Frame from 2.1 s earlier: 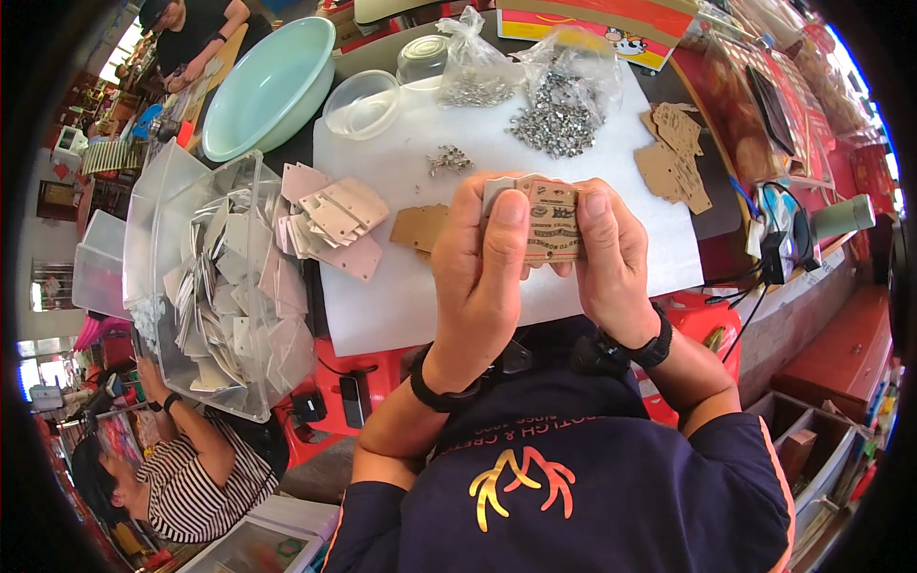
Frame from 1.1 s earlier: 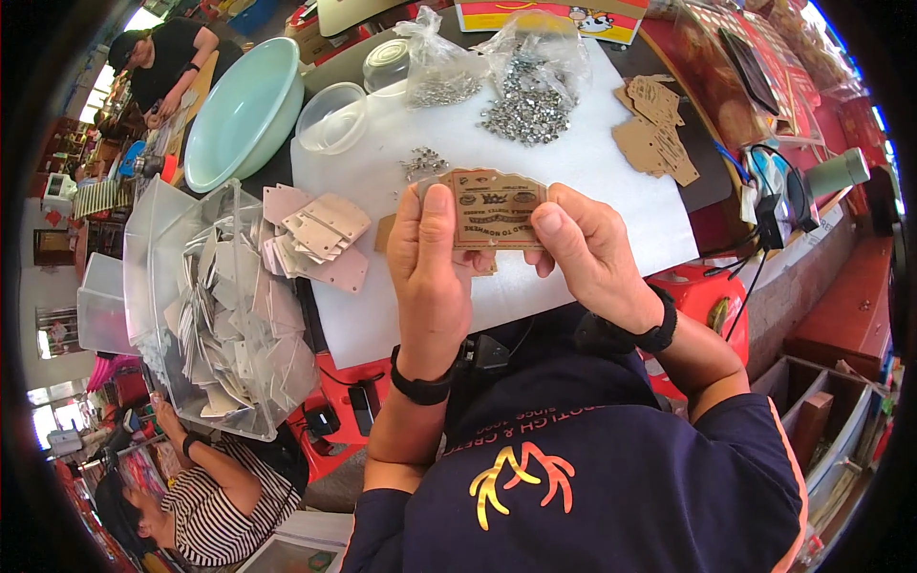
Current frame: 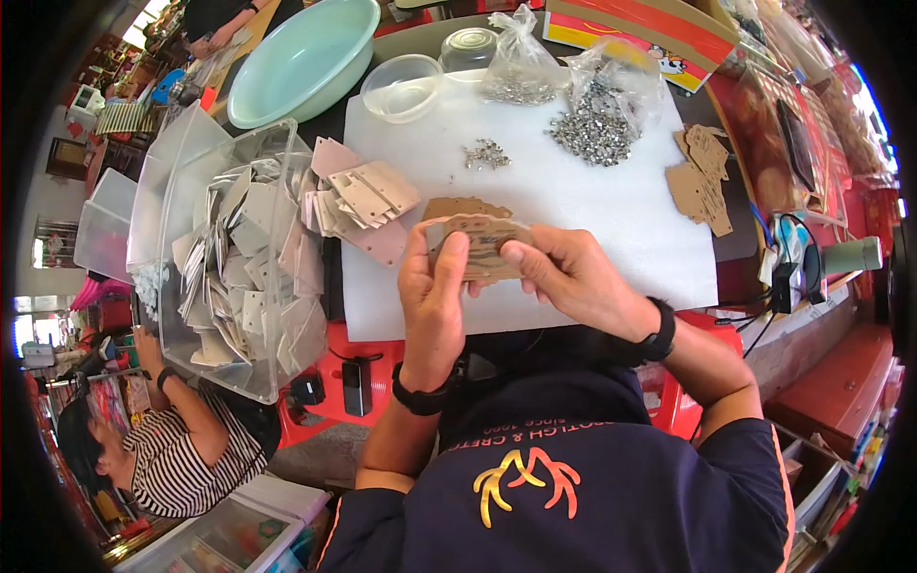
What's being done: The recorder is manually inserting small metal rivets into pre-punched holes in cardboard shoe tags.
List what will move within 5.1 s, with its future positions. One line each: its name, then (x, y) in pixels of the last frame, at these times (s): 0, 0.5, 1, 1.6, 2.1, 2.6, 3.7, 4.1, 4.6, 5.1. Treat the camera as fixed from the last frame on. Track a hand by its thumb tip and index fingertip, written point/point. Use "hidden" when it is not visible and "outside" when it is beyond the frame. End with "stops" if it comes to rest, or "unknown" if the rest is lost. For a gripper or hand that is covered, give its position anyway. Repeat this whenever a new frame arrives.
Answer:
printed brown cardboard tag with grey backing: (477, 246) (452, 277) (444, 279) (476, 257) (516, 272) (504, 268) (518, 260) (539, 264) (543, 272) (542, 273)
left hand: (454, 237)/(460, 224) (434, 266)/(440, 259) (426, 270)/(432, 262) (456, 248)/(457, 232) (506, 263)/(500, 244) (494, 258)/(490, 242) (508, 247)/(507, 234) (531, 254)/(525, 233) (540, 265)/(533, 237) (539, 266)/(534, 235)
right hand: (515, 242)/(523, 266) (470, 163)/(473, 161) (457, 171)/(465, 168) (478, 206)/(481, 207) (518, 207)/(513, 209) (586, 202)/(586, 199) (570, 200)/(569, 197) (551, 230)/(542, 239) (556, 235)/(550, 247) (556, 248)/(548, 252)

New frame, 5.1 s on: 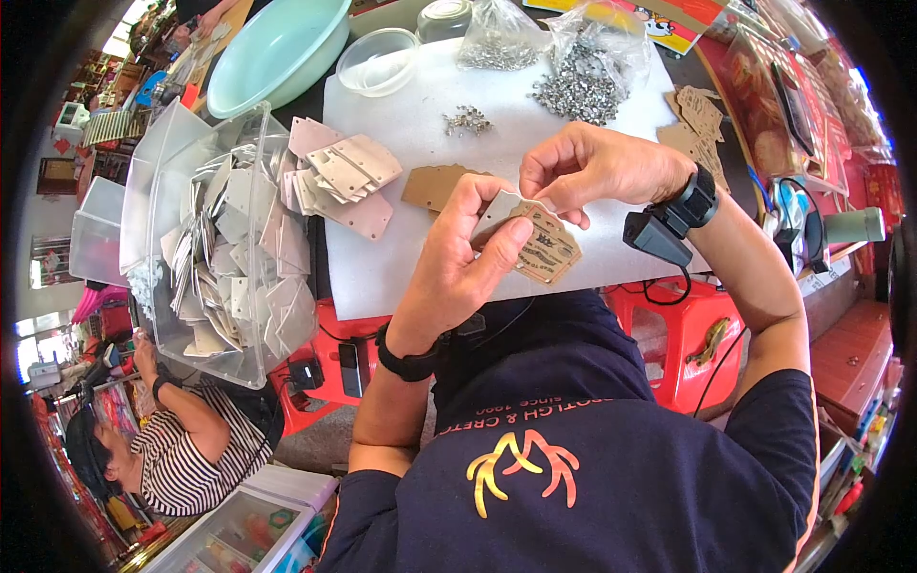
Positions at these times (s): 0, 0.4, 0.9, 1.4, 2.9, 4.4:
printed brown cardboard tag with grey backing: (527, 236) (527, 231) (531, 229) (537, 236) (505, 221) hidden
left hand: (524, 228)/(517, 197) (528, 218)/(520, 192) (533, 221)/(522, 195) (542, 229)/(527, 199) (503, 204)/(502, 194) unknown
right hand: (541, 209)/(533, 214) (539, 184)/(534, 200) (543, 192)/(547, 200) (549, 190)/(548, 203) (526, 193)/(536, 200) (624, 118)/(630, 114)

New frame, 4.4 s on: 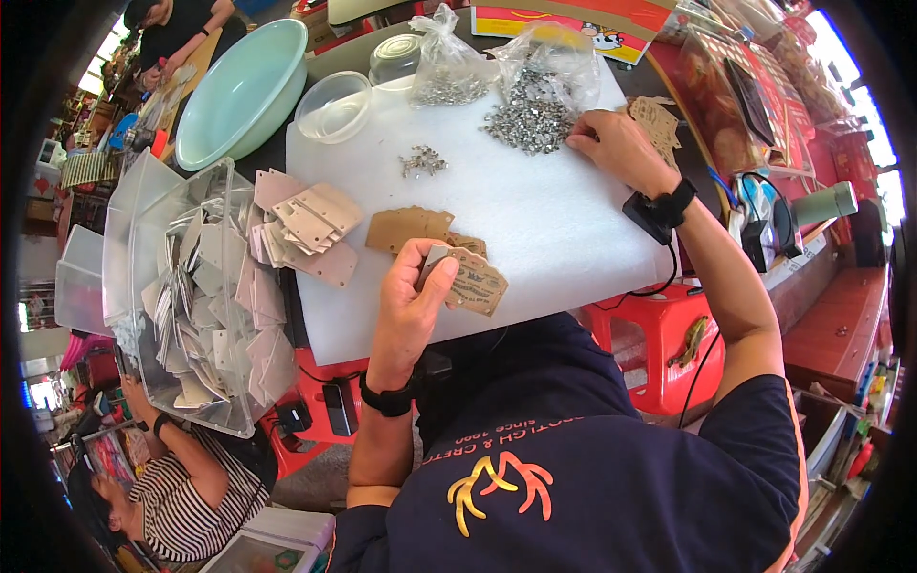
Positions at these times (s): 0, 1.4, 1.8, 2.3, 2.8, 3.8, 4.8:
printed brown cardboard tag with grey backing: hidden (480, 244) (477, 243) (478, 250) (482, 254) (383, 264) (384, 270)
small silver rivet: hidden (481, 221) hidden hidden hidden (357, 238) (369, 243)
right hand: (578, 139)/(584, 134) (500, 232)/(504, 220) (496, 228)/(497, 213) (497, 233)/(501, 218) (499, 241)/(503, 226) (427, 262)/(444, 272) (415, 170)/(423, 163)

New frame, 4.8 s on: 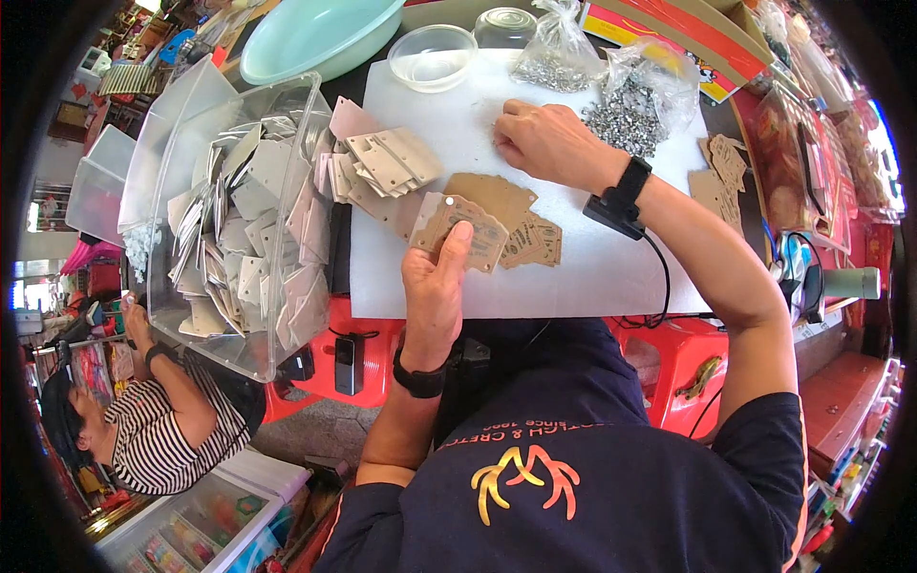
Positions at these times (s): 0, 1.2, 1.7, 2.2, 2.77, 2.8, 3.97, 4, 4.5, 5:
printed brown cardboard tag with grey backing: (458, 232) (505, 223) (509, 222) (509, 224) (510, 224) (510, 224) (498, 217) (498, 216) (485, 223) (472, 222)
small silver rivet: (450, 201) (512, 189) (518, 190) (518, 194) (524, 199) (524, 199) (501, 186) (500, 186) (480, 187) (471, 193)
left hand: (465, 231)/(470, 208) (518, 224)/(525, 203) (525, 224)/(531, 204) (524, 226)/(530, 206) (529, 230)/(531, 210) (529, 230)/(531, 210) (515, 214)/(517, 191) (516, 215)/(517, 192) (501, 218)/(506, 199) (489, 224)/(495, 202)
right hand: (504, 141)/(512, 137) (547, 203)/(543, 215) (550, 204)/(539, 217) (551, 211)/(540, 218) (553, 209)/(542, 222) (554, 210)/(541, 222) (545, 201)/(543, 198) (544, 202)/(543, 199) (533, 240)/(540, 246) (630, 147)/(629, 143)

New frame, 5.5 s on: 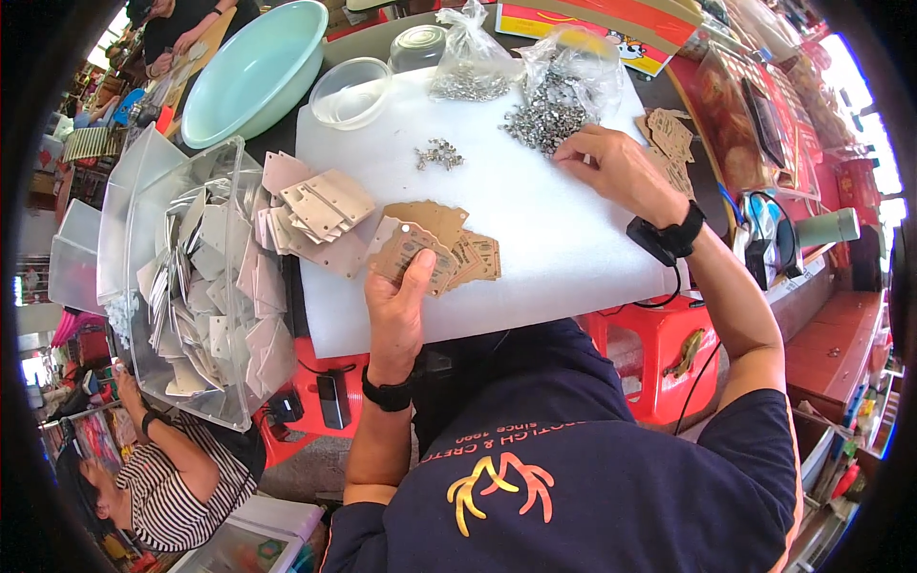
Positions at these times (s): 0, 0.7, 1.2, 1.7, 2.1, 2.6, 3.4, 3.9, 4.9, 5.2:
printed brown cardboard tag with grey backing: (411, 255) (413, 256) (407, 260) (424, 249) (437, 232) (443, 234) (444, 239) (447, 245) (437, 235) (424, 226)
small silver rivet: (405, 228) (407, 229) (400, 231) (420, 220) (441, 203) (453, 205) (455, 209) (463, 221) (428, 196) (414, 194)
small silver rivet: hidden hidden hidden hidden (485, 227) (478, 224) (480, 227) (474, 222) (462, 212) (449, 210)
left hand: (427, 255)/(429, 234) (427, 255)/(428, 236) (420, 260)/(425, 237) (442, 246)/(446, 225) (461, 233)/(466, 216) (471, 233)/(475, 215) (471, 237)/(473, 217) (476, 250)/(480, 225) (457, 231)/(460, 212) (454, 244)/(456, 223)
right hand: (572, 164)/(567, 156) (549, 163)/(557, 158) (575, 174)/(572, 167) (554, 191)/(556, 186) (499, 236)/(503, 230) (492, 235)/(497, 223) (492, 234)/(493, 220) (494, 244)/(496, 227) (494, 231)/(490, 249) (484, 228)/(478, 239)

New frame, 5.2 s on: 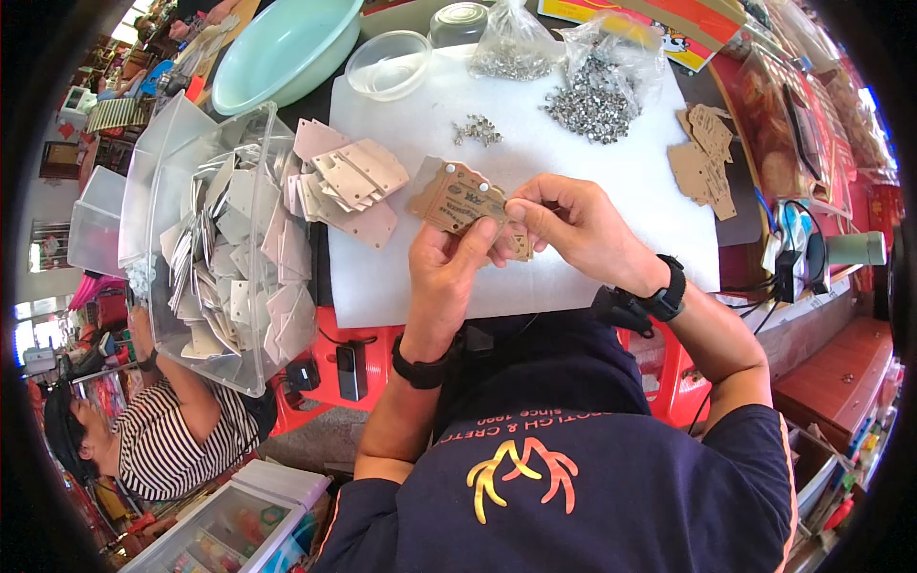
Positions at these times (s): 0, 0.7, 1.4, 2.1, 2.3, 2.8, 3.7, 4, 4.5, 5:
printed brown cardboard tag with grey backing: (458, 201) (438, 213) (434, 213) (435, 212) (435, 212) (434, 213) (445, 187) (460, 182) stops
small silver rivet: (450, 168) (431, 186) (424, 185) (426, 185) (426, 185) (423, 184) (424, 155) (443, 148) (449, 150) (440, 149)
small silver rivet: (484, 186) (460, 202) (455, 199) (457, 199) (457, 199) (454, 200) (462, 168) (481, 163) (488, 168) (481, 164)
left hand: (487, 221)/(491, 200) (465, 232)/(468, 216) (459, 230)/(466, 216) unknown
right hand: (519, 206)/(513, 218) (509, 137)/(517, 131) (528, 138)/(535, 134) (522, 145)/(529, 140) (517, 134)/(521, 130) (505, 144)/(513, 139) (542, 165)/(542, 165) (519, 194)/(514, 203) (520, 200)/(506, 205) (521, 193)/(505, 201)

